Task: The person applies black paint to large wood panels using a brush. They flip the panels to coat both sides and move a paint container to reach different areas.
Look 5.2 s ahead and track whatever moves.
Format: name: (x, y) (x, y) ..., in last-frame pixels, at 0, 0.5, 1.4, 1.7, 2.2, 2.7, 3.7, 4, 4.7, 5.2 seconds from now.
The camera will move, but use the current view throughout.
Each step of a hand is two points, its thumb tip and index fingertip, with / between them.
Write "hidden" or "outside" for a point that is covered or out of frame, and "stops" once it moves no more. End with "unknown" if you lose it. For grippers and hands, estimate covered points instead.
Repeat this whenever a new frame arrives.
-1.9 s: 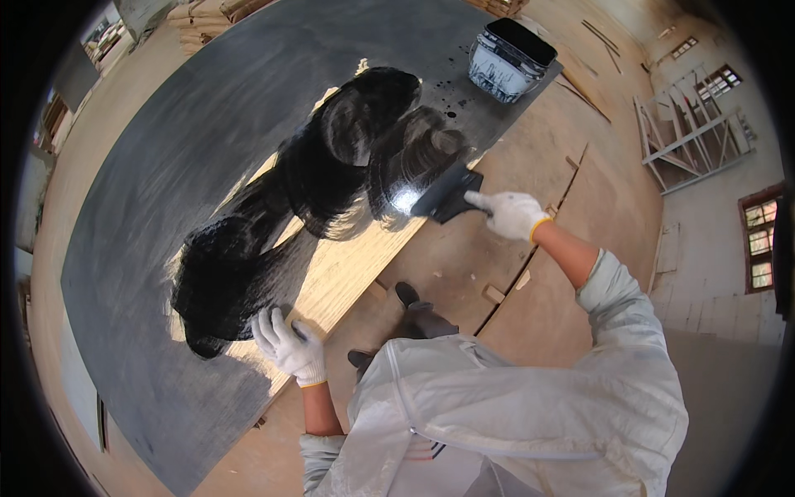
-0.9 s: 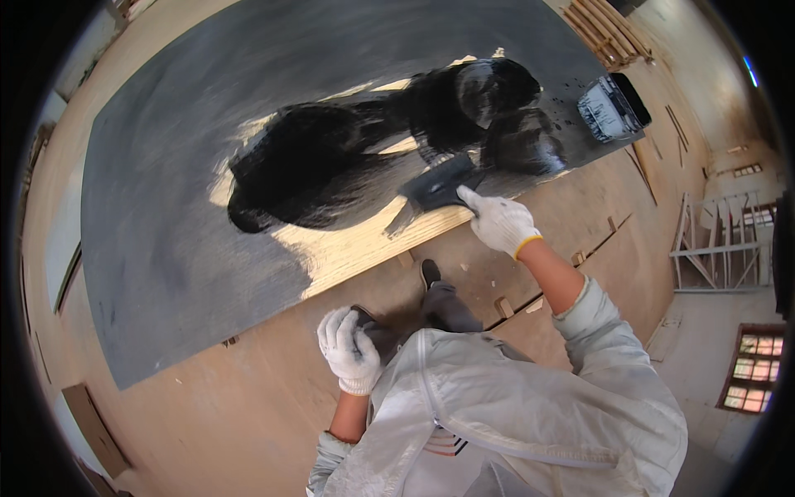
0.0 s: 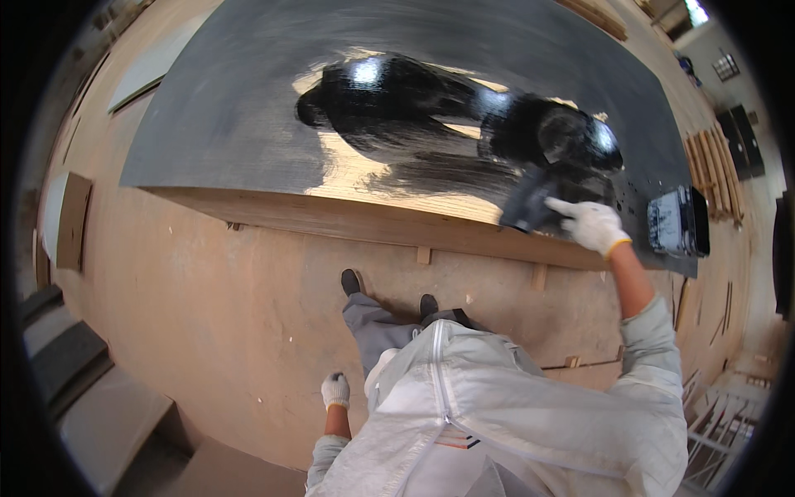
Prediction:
wide black paint brush: (532, 203) (477, 188) (373, 162) (374, 181) (371, 180) (466, 198) (471, 183) (475, 181) (563, 221) (576, 213)
left hand: (342, 374)/(341, 373) (359, 393)/(360, 393) (349, 379)/(349, 377) (386, 392)/(385, 390) (430, 392)/(430, 391) (417, 390)/(415, 389) (435, 406)/(432, 403) (454, 415)/(452, 414) (465, 409)/(463, 408) (438, 404)/(436, 402)
right hand: (568, 221)/(553, 202) (521, 156)/(498, 171) (396, 111)/(379, 141) (384, 124)/(373, 156) (364, 132)/(360, 151) (472, 168)/(470, 168) (496, 152)/(483, 157) (501, 142)/(486, 158) (588, 191)/(574, 207) (608, 191)/(591, 202)

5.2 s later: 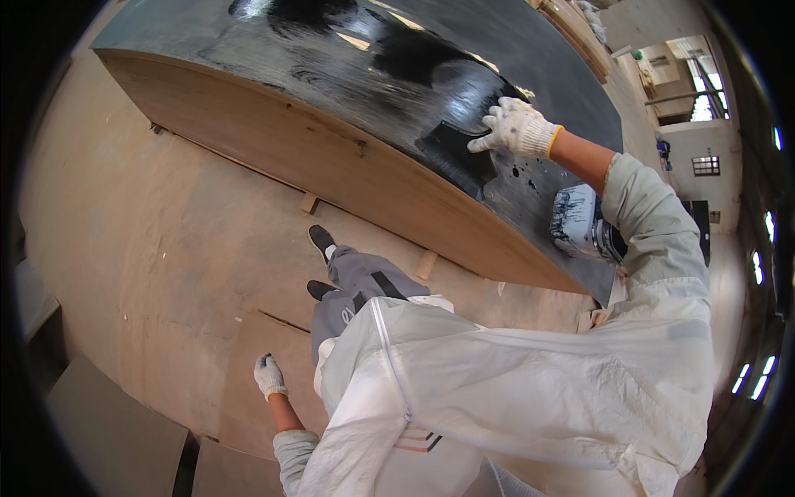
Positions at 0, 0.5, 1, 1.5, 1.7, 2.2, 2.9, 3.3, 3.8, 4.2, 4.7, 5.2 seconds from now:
wide black paint brush: (456, 157) (458, 149) (282, 66) (365, 80) (380, 76) (375, 65) (513, 141) (523, 148) (529, 104) (517, 86) (505, 84) (447, 45)
left hand: (270, 355)/(270, 354) (279, 344)/(279, 343) (243, 327)/(242, 326) (210, 212)/(213, 209) (232, 102)/(241, 96) (282, 72)/(295, 69) (176, 211)/(175, 219) (191, 222)/(190, 228) (190, 225)/(191, 231) (195, 243)/(195, 249) (190, 237)/(191, 242) (178, 226)/(181, 230)
right hand: (501, 142)/(477, 150) (492, 128)/(477, 141) (307, 51)/(303, 46) (396, 117)/(390, 90) (390, 108)/(396, 93) (365, 96)/(381, 92) (524, 168)/(525, 158) (545, 183)/(538, 163) (553, 137)/(539, 118) (537, 114)/(526, 96) (530, 111)/(520, 94) (471, 69)/(467, 66)

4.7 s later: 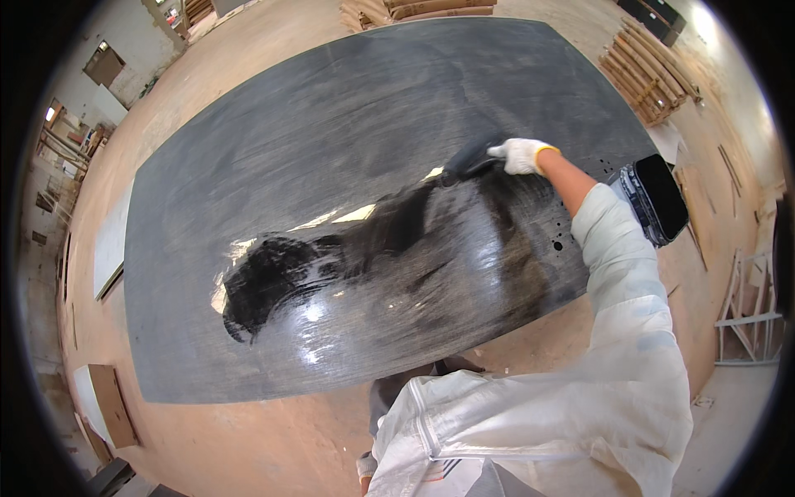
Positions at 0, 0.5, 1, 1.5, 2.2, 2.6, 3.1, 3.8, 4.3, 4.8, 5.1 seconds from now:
wide black paint brush: (472, 160) (400, 191) (351, 218) (289, 281) (241, 266) (228, 270) (228, 288) (236, 282) (254, 242) (252, 233) (250, 234)
left hand: (369, 448)/(371, 448) (355, 449)/(358, 448) (358, 450)/(361, 449) (339, 445)/(343, 445) (337, 451)/(342, 449) (336, 450)/(340, 448) (344, 455)/(349, 454) stops
right hand: (515, 166)/(489, 151) (442, 197)/(434, 187) (384, 232)/(383, 219) (321, 295)/(313, 275) (262, 270)/(258, 251) (243, 267)/(238, 257) (237, 269)/(231, 270) (243, 262)/(240, 263) (275, 233)/(265, 227) (268, 238)/(278, 230) (272, 237)/(281, 234)

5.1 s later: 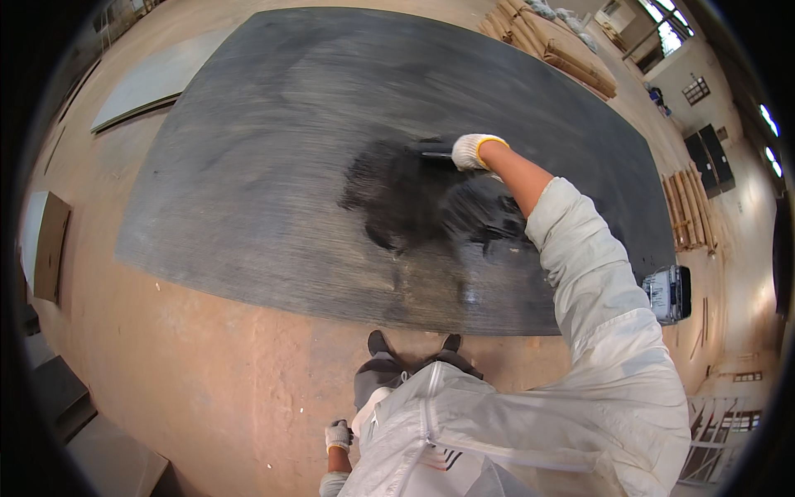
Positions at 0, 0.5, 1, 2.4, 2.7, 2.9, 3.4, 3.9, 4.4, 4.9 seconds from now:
wide black paint brush: (434, 149) (538, 191) (490, 190) (525, 195) (515, 220) (548, 231) (537, 207) (561, 299) (553, 290) (540, 263)
left hand: (341, 418)/(344, 418) (333, 409)/(336, 409) (324, 399)/(327, 400) (339, 385)/(341, 385) (349, 391)/(351, 392) (350, 392)/(352, 392) (347, 385)/(349, 386) (357, 404)/(358, 405) (339, 364)/(340, 366) (340, 374)/(342, 376)
right hand: (463, 168)/(465, 171) (549, 207)/(551, 209) (518, 206)/(518, 209) (550, 214)/(549, 215) (546, 244)/(537, 237) (572, 249)/(566, 240) (564, 231)/(553, 217) (589, 322)/(579, 307) (572, 315)/(567, 310) (565, 285)/(560, 281)

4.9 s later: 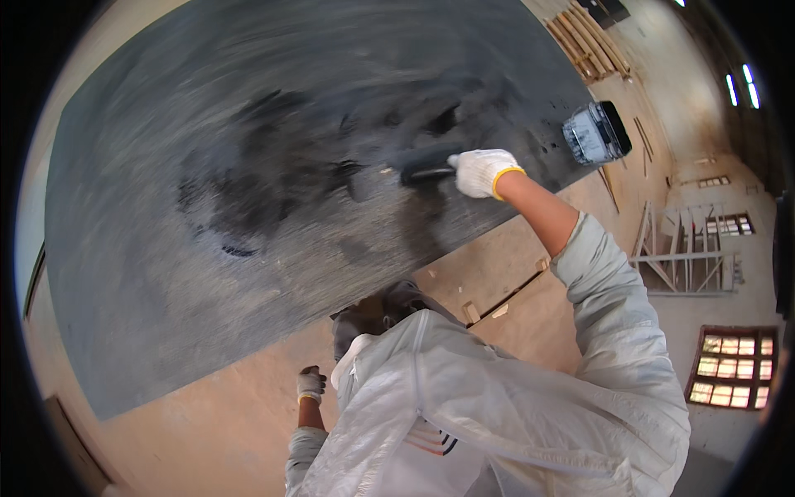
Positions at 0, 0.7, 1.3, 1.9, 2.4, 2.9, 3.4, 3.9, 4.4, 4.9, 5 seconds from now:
wide black paint brush: (426, 165) (371, 171) (292, 213) (255, 169) (254, 138) (297, 183) (524, 140) (512, 175) (530, 119) (574, 123) (609, 115)
left hand: (316, 366)/(320, 366) (315, 373)/(318, 372) (323, 380)/(326, 377) (326, 385)/(328, 381) (328, 384)/(331, 381) (330, 380)/(333, 378) (354, 367)/(354, 366) (425, 298)/(421, 292) (554, 210)/(549, 204) (627, 139)/(622, 133) (623, 147)/(614, 141)
right hand: (466, 177)/(460, 173) (422, 167)/(402, 154) (347, 207)/(328, 199) (295, 157)/(280, 150) (296, 128)/(276, 123) (343, 177)/(336, 171) (532, 159)/(527, 155) (524, 190)/(513, 180) (535, 138)/(529, 137) (588, 163)/(578, 136) (617, 156)/(615, 129)

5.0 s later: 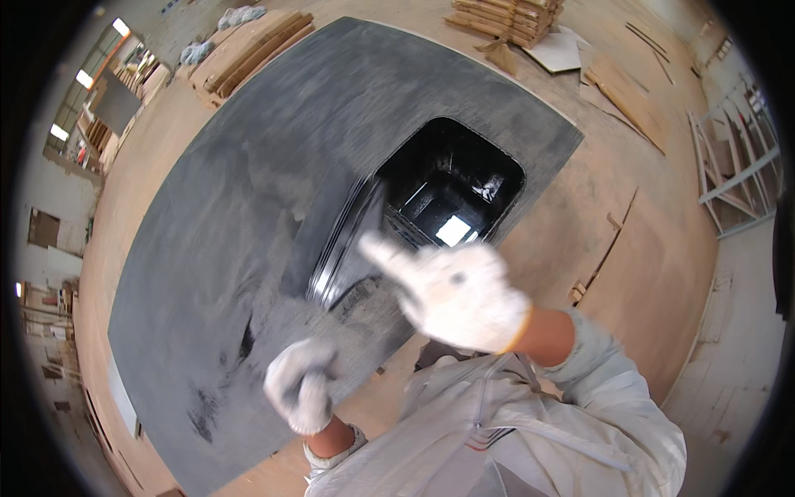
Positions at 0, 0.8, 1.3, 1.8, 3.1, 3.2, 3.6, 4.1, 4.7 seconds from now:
wide black paint brush: (350, 241) hidden hidden (596, 108) (576, 183) (573, 186) (564, 194) (574, 195) hidden
square paint bucket: (447, 184) (436, 192) (447, 189) (566, 110) (558, 186) (556, 189) (547, 194) (556, 191) (556, 191)
left hand: (321, 359)/(325, 338) (393, 234)/(393, 230) (407, 218)/(414, 214) (535, 126)/(533, 128) (538, 211)/(534, 208) (534, 214)/(531, 212) (528, 218)/(524, 219) (527, 284)/(522, 285) (495, 400)/(496, 398)
right hand: (421, 293)/(386, 247) (441, 200)/(429, 195) (479, 160)/(468, 158) (643, 220)/(638, 212) (636, 294)/(630, 298) (634, 288)/(628, 292) (629, 297)/(623, 301) (623, 291)/(616, 289) (535, 222)/(518, 220)

